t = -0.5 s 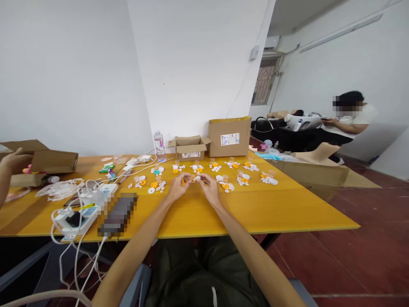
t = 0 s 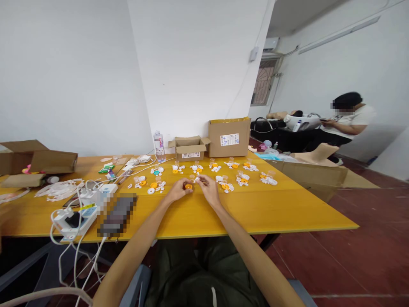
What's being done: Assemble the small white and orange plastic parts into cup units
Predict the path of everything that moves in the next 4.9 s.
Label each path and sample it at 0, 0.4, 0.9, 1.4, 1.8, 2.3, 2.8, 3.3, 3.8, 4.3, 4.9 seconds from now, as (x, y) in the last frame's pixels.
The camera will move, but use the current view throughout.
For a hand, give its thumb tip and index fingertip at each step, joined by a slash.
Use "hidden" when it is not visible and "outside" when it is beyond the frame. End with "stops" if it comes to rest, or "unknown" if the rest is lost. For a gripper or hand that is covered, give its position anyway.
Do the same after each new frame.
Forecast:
right hand: (195, 180)/(194, 179) (191, 185)/(187, 184) stops

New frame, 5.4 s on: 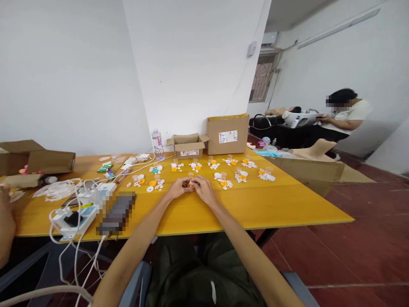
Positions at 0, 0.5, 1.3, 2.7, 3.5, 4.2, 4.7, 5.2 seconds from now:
left hand: (195, 191)/(193, 187) (195, 191)/(193, 186) (197, 191)/(194, 186) (193, 183)/(193, 177) stops

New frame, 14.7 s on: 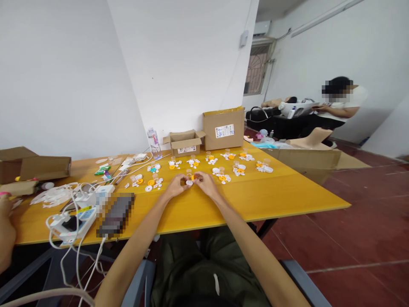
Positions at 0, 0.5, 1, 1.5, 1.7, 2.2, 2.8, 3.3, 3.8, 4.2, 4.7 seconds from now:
right hand: (191, 181)/(190, 177) (195, 183)/(191, 179) (195, 182)/(193, 181) (190, 184)/(187, 186) (189, 185)/(187, 187) (188, 184)/(188, 187) (189, 185)/(188, 188) (189, 185)/(187, 188) (194, 179)/(191, 181) stops

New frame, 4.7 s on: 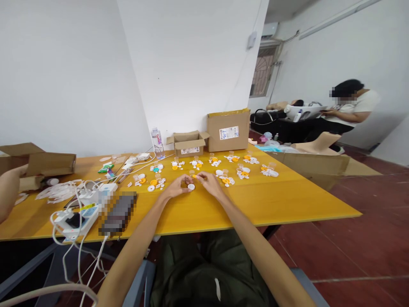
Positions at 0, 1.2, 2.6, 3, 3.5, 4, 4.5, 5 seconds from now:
orange plastic cup part: (195, 177) (191, 180) (191, 181) stops
left hand: (192, 192)/(192, 183) (192, 178)/(189, 180) (191, 181)/(189, 183) (191, 182)/(188, 183) (191, 183)/(189, 184) (192, 186)/(188, 185) stops
right hand: (194, 177)/(194, 181) (191, 177)/(189, 182) (190, 181)/(188, 183) stops

